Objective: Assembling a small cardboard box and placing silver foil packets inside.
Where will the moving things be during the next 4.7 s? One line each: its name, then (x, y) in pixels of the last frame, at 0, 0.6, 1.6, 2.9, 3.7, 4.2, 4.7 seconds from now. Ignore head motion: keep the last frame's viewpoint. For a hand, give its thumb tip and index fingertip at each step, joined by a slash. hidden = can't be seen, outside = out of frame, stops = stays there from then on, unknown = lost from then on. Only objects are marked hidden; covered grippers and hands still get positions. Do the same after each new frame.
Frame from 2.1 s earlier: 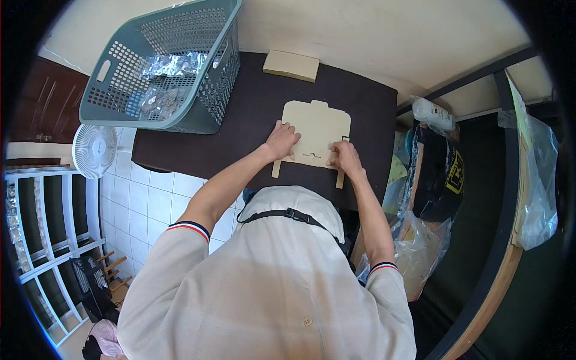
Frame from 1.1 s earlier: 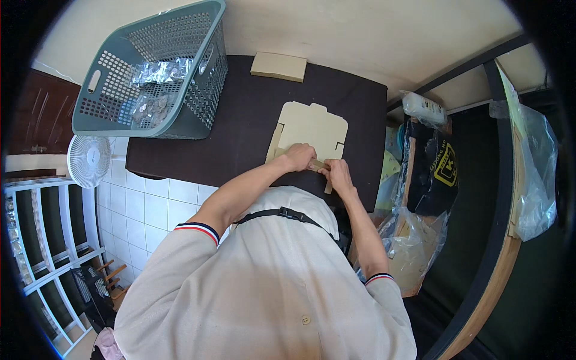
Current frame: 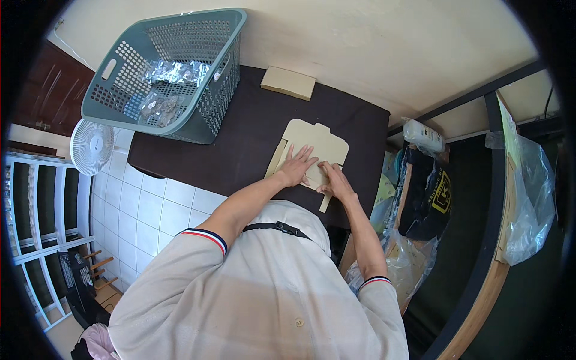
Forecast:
left hand: (306, 183)/(316, 158) (306, 183)/(314, 156) (276, 195)/(281, 189) (278, 182)/(280, 181) (281, 178)/(279, 173) (285, 178)/(287, 170) (285, 191)/(290, 184)
right hand: (320, 190)/(321, 165) (320, 192)/(323, 162) (316, 204)/(315, 197) (290, 189)/(292, 186) (291, 184)/(306, 184) (311, 192)/(320, 190) (311, 196)/(318, 191)

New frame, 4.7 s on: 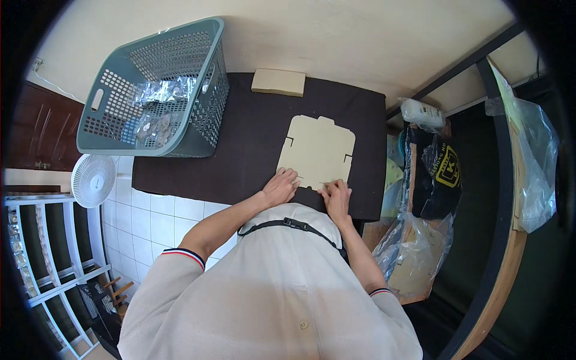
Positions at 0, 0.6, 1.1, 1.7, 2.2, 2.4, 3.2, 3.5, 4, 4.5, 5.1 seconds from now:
left hand: (294, 191)/(297, 183) (310, 202)/(315, 196) (315, 200)/(315, 195) (320, 189)/(314, 181) (294, 189)/(288, 176) (294, 184)/(285, 176) (290, 183)/(296, 171) (290, 184)/(296, 174) (290, 183)/(286, 177) (292, 178)/(288, 175) (291, 175)/(282, 176)
right hand: (320, 192)/(326, 185) (326, 204)/(326, 198) (327, 202)/(327, 195) (329, 190)/(333, 188) (327, 190)/(334, 189) (327, 188)/(330, 190) (317, 192)/(327, 187) (305, 187)/(306, 179) (301, 183)/(307, 181) (301, 181)/(311, 180) (298, 182)/(312, 186)

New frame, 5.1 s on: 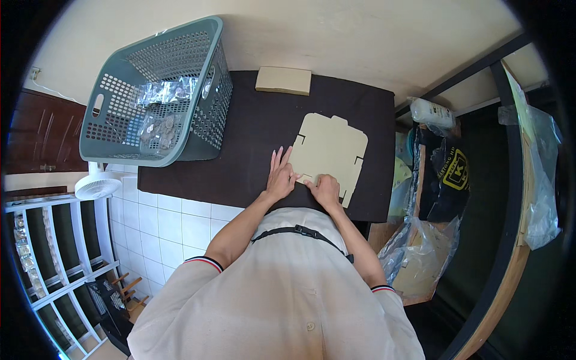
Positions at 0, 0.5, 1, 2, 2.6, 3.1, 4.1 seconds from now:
tan die-cut cardboard box blank: (328, 154) (329, 153) (330, 152) (330, 151) (329, 154) (328, 157) (327, 167)
left hand: (298, 176)/(289, 177) (298, 172)/(295, 148) (300, 174)/(295, 150) (299, 173)/(293, 149) (298, 158)/(288, 152) (297, 156)/(287, 148) (306, 142)/(295, 141)
right hand: (305, 183)/(319, 187) (305, 181)/(319, 185) (309, 177)/(322, 180) (327, 194)/(332, 187) (353, 185)/(359, 182) (354, 167)/(364, 163) (354, 153)/(361, 155)

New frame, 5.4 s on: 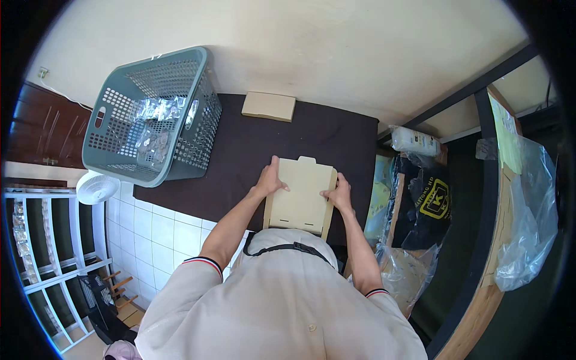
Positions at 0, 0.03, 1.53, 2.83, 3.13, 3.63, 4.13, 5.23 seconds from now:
left hand: (287, 187)/(278, 163) (286, 188)/(278, 163) (263, 206)/(266, 202) (259, 217)/(267, 209) (258, 216)/(266, 209) (270, 201)/(268, 200) (277, 203)/(268, 201) (274, 218)/(274, 214)
right hand: (323, 191)/(331, 178) (322, 192)/(331, 178) (325, 222)/(335, 215) (324, 245)/(323, 230) (323, 244)/(323, 230) (327, 224)/(333, 222) (327, 223)/(334, 225) (320, 228)/(322, 225)

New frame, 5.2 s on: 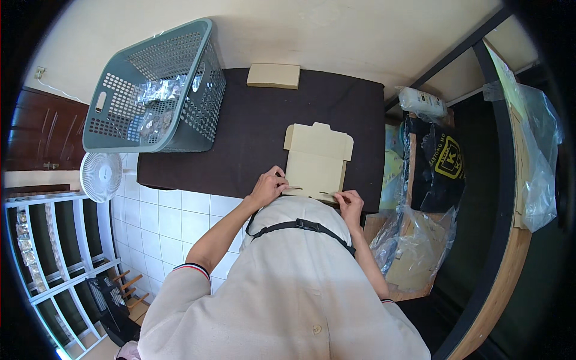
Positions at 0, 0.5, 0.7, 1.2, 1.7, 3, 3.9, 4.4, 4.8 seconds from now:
tan die-cut cardboard box blank: (317, 163) (317, 162) (318, 163) (317, 162) (318, 162) (320, 156) (324, 153) (323, 153) (327, 159)
left hand: (287, 187)/(287, 184) (286, 198)/(289, 187) (287, 196)/(288, 187) (288, 190)/(287, 187) (287, 200)/(290, 188) (293, 189)/(299, 180) (294, 176)/(298, 166) (301, 168)/(279, 144) (301, 172)/(286, 143)
right hand: (335, 195)/(337, 193) (335, 195)/(336, 194) (335, 195)/(337, 196) (331, 207)/(335, 195) (333, 202)/(334, 193) (324, 196)/(322, 189) (322, 191)/(321, 184) (307, 182)/(308, 176) (304, 186)/(308, 180)

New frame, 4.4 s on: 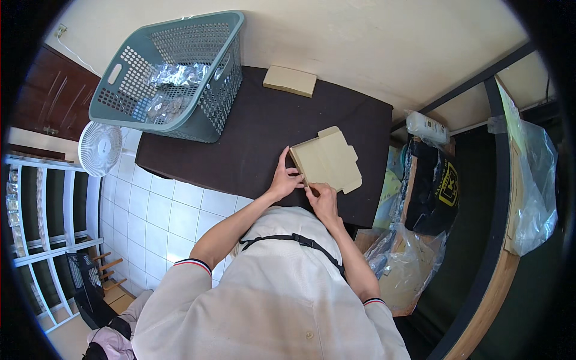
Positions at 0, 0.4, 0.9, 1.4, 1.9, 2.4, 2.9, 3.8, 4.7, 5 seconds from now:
tan die-cut cardboard box blank: (327, 163) (330, 170) (332, 166) (329, 169) (326, 165) (335, 169) (331, 174) (334, 170) (330, 173) (333, 166)
left hand: (303, 175)/(285, 148) (302, 179)/(292, 148) (306, 179)/(301, 168) (303, 181)/(302, 175) (298, 179)/(299, 169) (305, 171)/(306, 149) (299, 172)/(305, 152) (312, 174)/(310, 148) (305, 158)/(318, 137) (301, 153)/(309, 135)
right hand: (308, 189)/(309, 183) (304, 192)/(308, 187) (306, 190)/(308, 188) (305, 192)/(303, 191) (298, 192)/(298, 188) (306, 164)/(305, 160) (300, 165)/(301, 160) (318, 146)/(318, 144) (314, 141)/(317, 130) (314, 130)/(324, 110)

